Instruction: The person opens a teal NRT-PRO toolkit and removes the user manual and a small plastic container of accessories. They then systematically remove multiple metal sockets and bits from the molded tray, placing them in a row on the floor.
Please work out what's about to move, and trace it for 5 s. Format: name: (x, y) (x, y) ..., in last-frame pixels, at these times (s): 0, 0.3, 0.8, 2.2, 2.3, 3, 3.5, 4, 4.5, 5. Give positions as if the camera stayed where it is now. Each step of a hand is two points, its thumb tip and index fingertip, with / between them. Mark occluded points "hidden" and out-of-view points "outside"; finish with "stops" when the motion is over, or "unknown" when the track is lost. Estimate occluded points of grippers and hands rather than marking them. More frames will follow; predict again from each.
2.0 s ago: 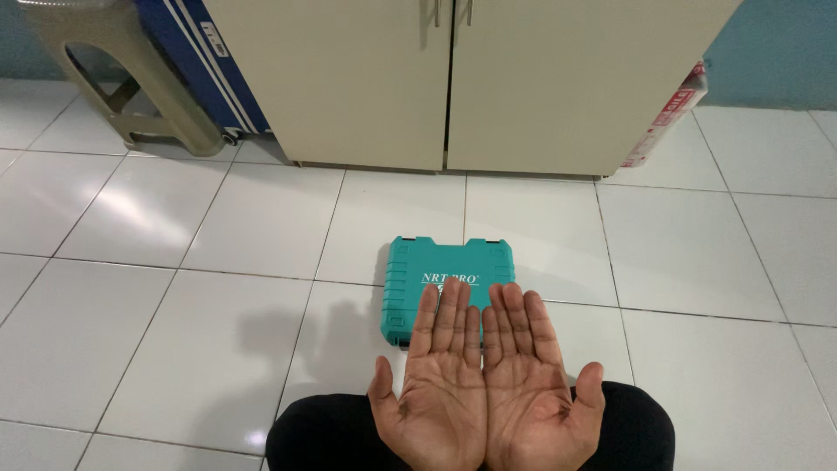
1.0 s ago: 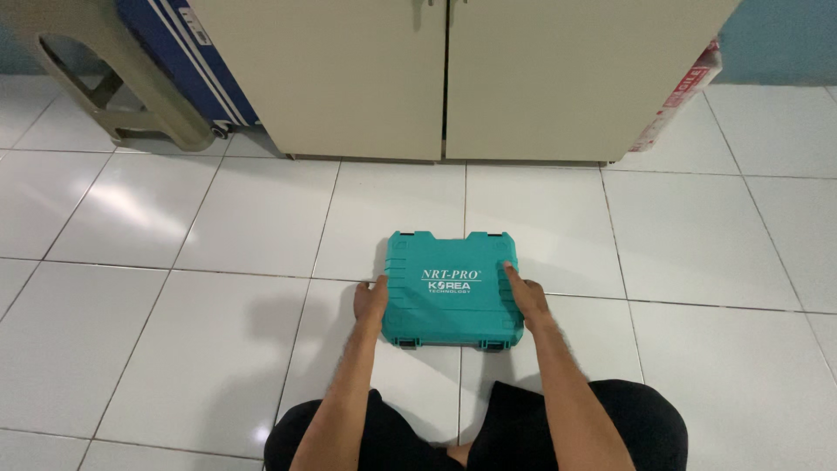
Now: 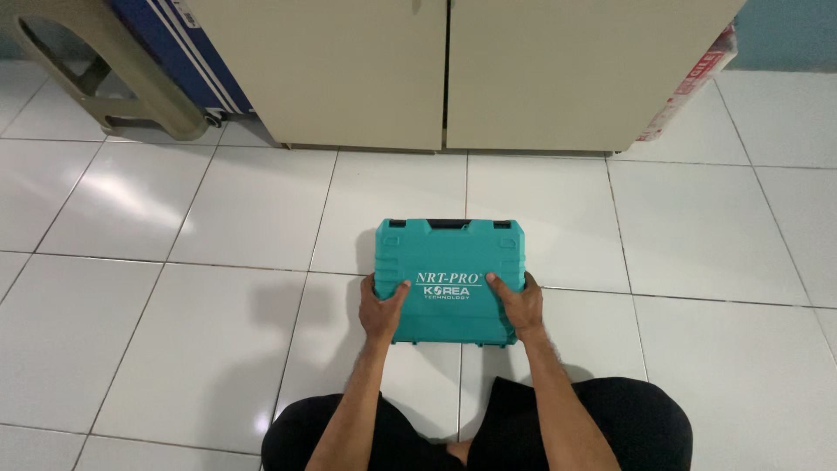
teal and black NRT-PRO tool case: (449, 283) (448, 282) (445, 314) (454, 318) (455, 318) (455, 318) (450, 314) (448, 311) (444, 317) (446, 318)
left hand: (408, 283)/(378, 274) (396, 276)/(375, 279) (367, 301)/(363, 287) (438, 331)/(410, 268) (439, 331)/(410, 272) (440, 333)/(409, 274) (389, 327)/(395, 274) (392, 319)/(395, 279) (399, 303)/(389, 282) (415, 344)/(383, 258)
right hand: (489, 276)/(503, 274) (487, 293)/(509, 266) (486, 345)/(520, 287) (507, 334)/(506, 283) (507, 336)/(507, 288) (510, 277)/(515, 282) (487, 317)/(514, 276) (472, 331)/(494, 286) (470, 337)/(491, 289) (472, 354)/(512, 284)

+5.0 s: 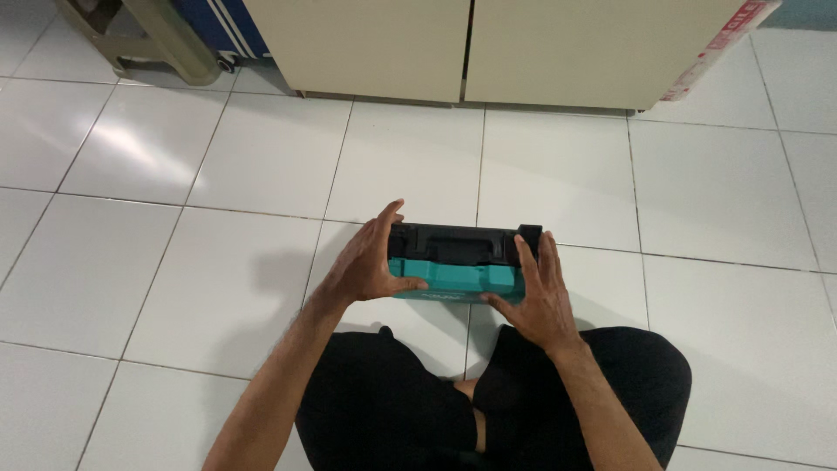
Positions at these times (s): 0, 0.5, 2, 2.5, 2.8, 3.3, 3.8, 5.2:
teal and black NRT-PRO tool case: (460, 263) (462, 249) (447, 233) (444, 229) stops
left hand: (426, 291)/(397, 204) (425, 256)/(399, 202) (411, 164)/(400, 185) (409, 158)/(394, 166) (398, 161)/(395, 171) (409, 160)/(400, 173) (407, 162)/(401, 170) (408, 161)/(395, 178)
right hand: (482, 304)/(527, 236) (498, 274)/(545, 213) (484, 184)/(501, 207) (480, 179)/(504, 197) (482, 172)/(513, 170) (464, 174)/(498, 159) (451, 173)/(477, 172) (456, 167)/(476, 173)

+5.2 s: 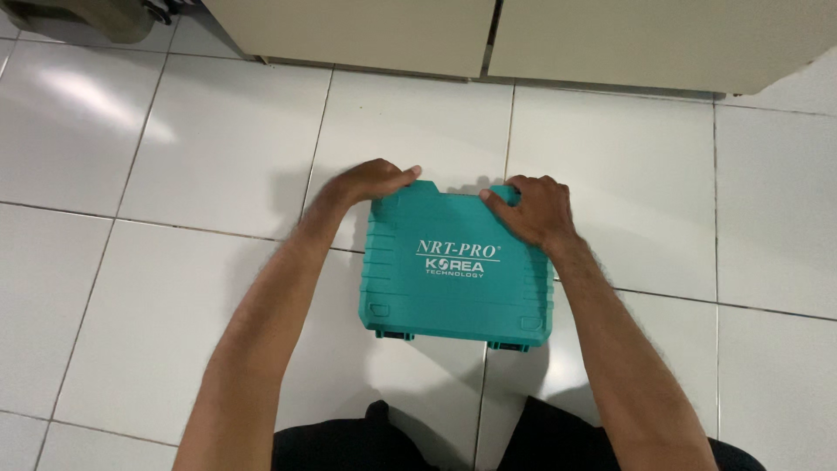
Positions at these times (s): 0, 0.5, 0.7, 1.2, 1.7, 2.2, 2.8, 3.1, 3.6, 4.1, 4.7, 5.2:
teal and black NRT-PRO tool case: (456, 264) (458, 266) (458, 264) (464, 279) (474, 311) (489, 338) (485, 311) (474, 300) (479, 293) (456, 300) (440, 295) (446, 282)
left hand: (420, 175)/(401, 189) (433, 191)/(408, 191) (436, 194)/(402, 187) (438, 212)/(402, 194) (444, 269)/(404, 233) (446, 291)/(400, 252) (432, 340)/(380, 299) (424, 349)/(393, 306) (470, 267)/(437, 248) (398, 247)/(396, 250) (314, 245)/(337, 257) (305, 257)/(322, 268)
right hand: (483, 195)/(506, 198) (516, 178)/(541, 198) (521, 185)/(541, 216) (541, 205)/(547, 215) (566, 274)/(583, 253) (568, 341)/(605, 311) (569, 253)/(572, 215) (545, 212)/(553, 191) (473, 287)/(529, 230) (494, 298)/(531, 237) (564, 296)/(571, 251) (589, 280)/(580, 261)

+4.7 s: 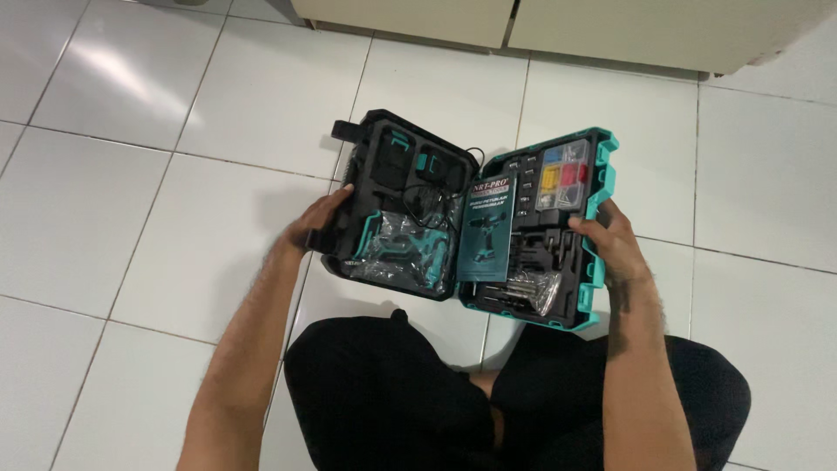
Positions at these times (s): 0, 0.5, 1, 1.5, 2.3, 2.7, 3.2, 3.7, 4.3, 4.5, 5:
teal user manual booklet: (487, 228) (487, 228) (487, 228) (487, 228) (487, 228) (489, 231) (508, 220) (543, 242) (686, 192) (670, 199) (662, 204)
left hand: (348, 187)/(365, 203) (335, 205)/(348, 219) (333, 209)/(342, 221) (331, 208)/(333, 224) (439, 224)/(417, 216) (481, 255)/(463, 243) (473, 226)/(468, 216) (492, 235)/(486, 222) (478, 220)/(476, 216) (479, 224)/(477, 220) (484, 230)/(480, 223)
right hand: (572, 224)/(578, 192) (593, 222)/(585, 210) (577, 231)/(572, 237) (572, 236)/(568, 236) (572, 236)/(569, 238) (568, 240)/(569, 251) (597, 222)/(598, 224) (595, 238)/(587, 240) (724, 205)/(720, 209) (708, 209)/(702, 216) (701, 214)/(704, 225)

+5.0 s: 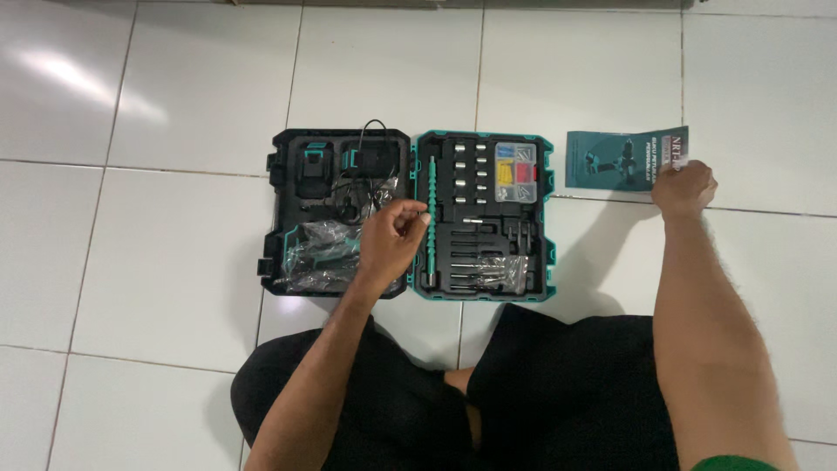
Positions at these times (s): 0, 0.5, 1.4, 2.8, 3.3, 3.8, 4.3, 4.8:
teal user manual booklet: (625, 160) (605, 169) stops
small clear plastic box of colorful accessories: (515, 173) (515, 173) (515, 173) (508, 177) (516, 173) (458, 230) (451, 246) (446, 252)
left hand: (427, 216)/(423, 208) (438, 224)/(432, 211) (324, 246)/(303, 231) (434, 266)/(440, 256) (453, 261)/(449, 239) (447, 227)/(451, 213) (440, 245)/(435, 213) (438, 249)/(430, 217)
right hand: (668, 165)/(672, 177) (617, 149)/(627, 144) (442, 289)/(448, 278) (490, 186)/(528, 188) (522, 171)/(538, 165) (489, 242)/(487, 228) (504, 244)/(499, 232) (446, 297)/(487, 246)

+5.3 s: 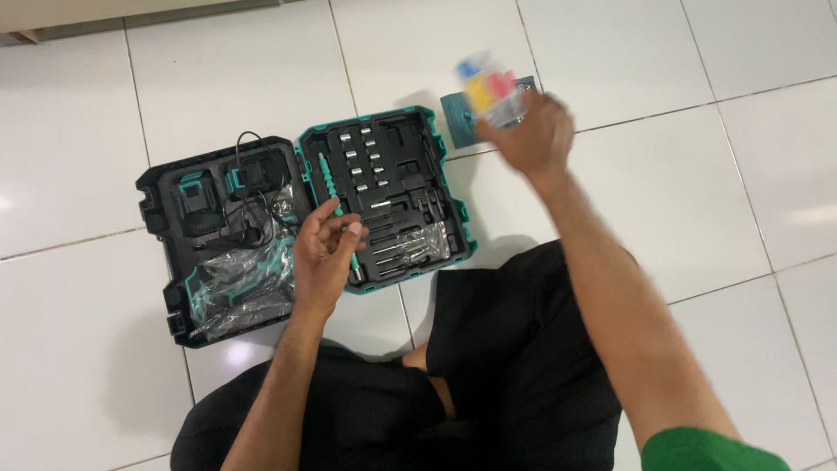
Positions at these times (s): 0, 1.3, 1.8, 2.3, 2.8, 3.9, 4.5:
small clear plastic box of colorful accessories: (490, 90) (528, 99) (510, 113) stops
left hand: (355, 226)/(337, 199) (329, 220)/(316, 202) (330, 217)/(319, 204) (341, 227)/(330, 215) stops
right hand: (479, 128)/(509, 120) (517, 117)/(557, 112) (397, 284)/(396, 284) (421, 199)/(420, 198) (384, 145)/(389, 143) (363, 131)/(373, 135) (340, 139)/(356, 151)

